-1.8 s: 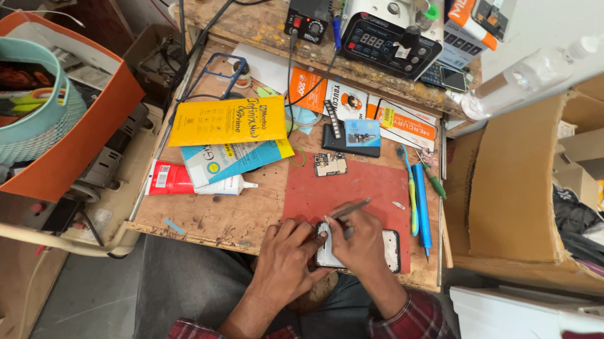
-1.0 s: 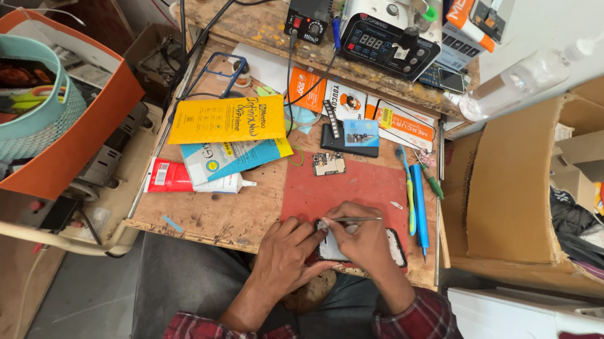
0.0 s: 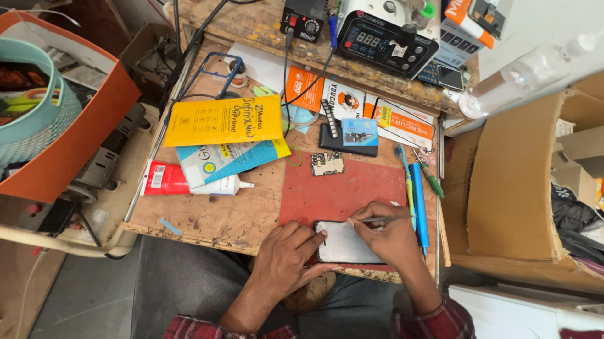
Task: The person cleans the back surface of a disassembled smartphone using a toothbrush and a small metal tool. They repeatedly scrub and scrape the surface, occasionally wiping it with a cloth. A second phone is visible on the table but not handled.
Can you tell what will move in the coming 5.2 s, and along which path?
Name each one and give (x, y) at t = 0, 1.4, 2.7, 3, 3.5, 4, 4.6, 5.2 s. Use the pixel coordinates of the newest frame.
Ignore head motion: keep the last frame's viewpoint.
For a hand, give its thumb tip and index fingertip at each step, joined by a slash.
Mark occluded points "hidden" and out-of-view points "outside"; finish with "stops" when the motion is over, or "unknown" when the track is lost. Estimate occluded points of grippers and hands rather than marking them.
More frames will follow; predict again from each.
disassembled smartphone frame: (357, 243) (358, 241) (355, 245) (358, 244) (319, 231) (321, 234) (318, 236) (311, 235)
metal tweezers: (379, 218) (367, 221) (377, 211) (427, 207) (366, 184) stops
blue and green toothbrush: (409, 187) (409, 187) (409, 187) (409, 187) (403, 180) (352, 202) (339, 206) (326, 209)
left hand: (333, 271)/(323, 233) (334, 269)/(323, 233) (332, 271)/(321, 236) (333, 265)/(323, 236) (304, 226)/(280, 224) (310, 222)/(310, 216) (309, 225)/(309, 211) (305, 226)/(308, 211)
right hand: (351, 221)/(355, 221) (353, 220)/(354, 218) (358, 216)/(360, 215) (408, 205)/(411, 200) (398, 162)/(406, 159) (342, 199)/(334, 183) (322, 193)/(321, 185) (310, 204)/(313, 200)

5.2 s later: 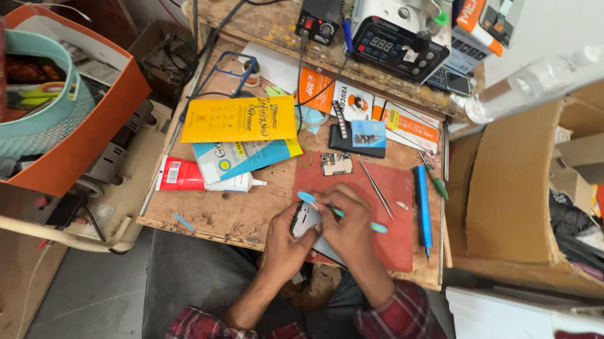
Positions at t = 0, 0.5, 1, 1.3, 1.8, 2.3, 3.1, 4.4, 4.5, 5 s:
blue and green toothbrush: (342, 213) (343, 219) (361, 230) (346, 219) (342, 220) (362, 234) (406, 265) (416, 215) stops
right hand: (321, 206)/(324, 203) (321, 213)/(324, 209) (342, 222)/(342, 219) (326, 210)/(324, 207) (313, 218)/(315, 212) (338, 227)/(338, 219) (376, 249)/(377, 246) (404, 218)/(409, 214) (405, 219)/(410, 218) (392, 234)/(394, 234)

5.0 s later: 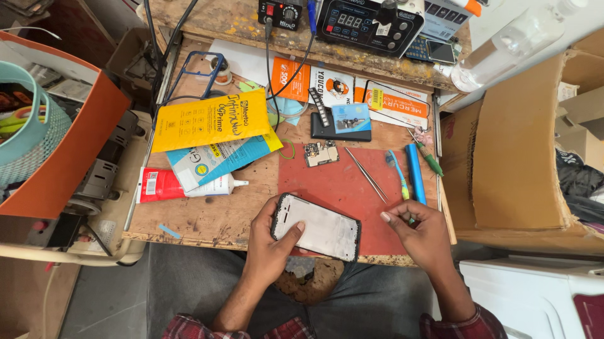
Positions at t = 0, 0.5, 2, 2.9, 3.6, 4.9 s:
disassembled smartphone frame: (316, 227) (316, 227) (325, 236) (329, 236) stops
small metal blade: hidden (382, 208) (301, 214) stops
left hand: (302, 222)/(296, 197) (301, 224)/(297, 199) (322, 248)/(314, 213) stops
right hand: (386, 215)/(388, 215) (383, 209)/(381, 206) (306, 216)/(305, 209) (307, 217)/(309, 213) stops

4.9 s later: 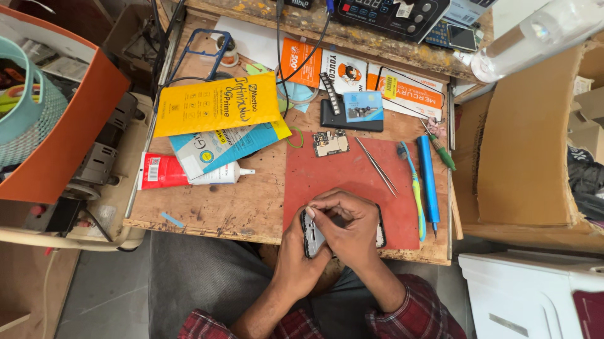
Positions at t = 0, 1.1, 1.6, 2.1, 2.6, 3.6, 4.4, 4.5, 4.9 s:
small metal blade: (308, 209) (306, 210) (310, 210) (308, 213) (314, 205) (318, 202) stops
left hand: (330, 242)/(319, 207) (333, 240)/(323, 208) (329, 240)/(321, 205) (330, 241)/(322, 207) (327, 239)/(318, 203) (293, 217)/(288, 221) stops
right hand: (311, 211)/(313, 206) (312, 210)/(315, 207) (312, 209)/(315, 207) (311, 211)/(313, 209) (317, 205)/(318, 202) (320, 204)/(322, 202) (319, 204)/(320, 202) (319, 204)/(319, 202) (320, 203)/(321, 187)

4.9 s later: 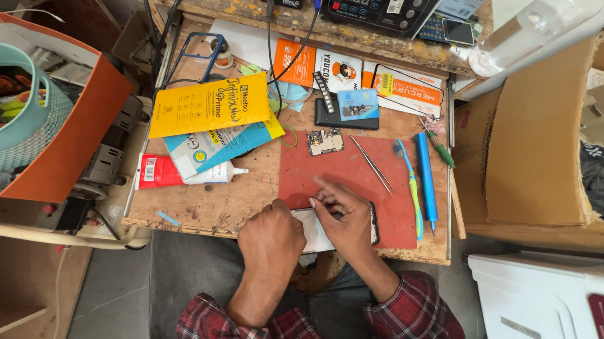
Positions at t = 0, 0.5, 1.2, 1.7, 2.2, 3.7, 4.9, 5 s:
small metal blade: (311, 201) (305, 203) (290, 211) (287, 211) (287, 217) stops
left hand: (291, 220)/(281, 219) (271, 235)/(268, 232) (299, 263)/(284, 208) (293, 263)/(280, 209) (289, 262)/(280, 205) stops
right hand: (314, 202)/(315, 186) (311, 205)/(310, 200) (293, 217)/(295, 214) (293, 215)/(295, 213) (292, 217)/(292, 214) (292, 217)/(291, 216) (294, 219)/(291, 219) (294, 215)/(291, 213)

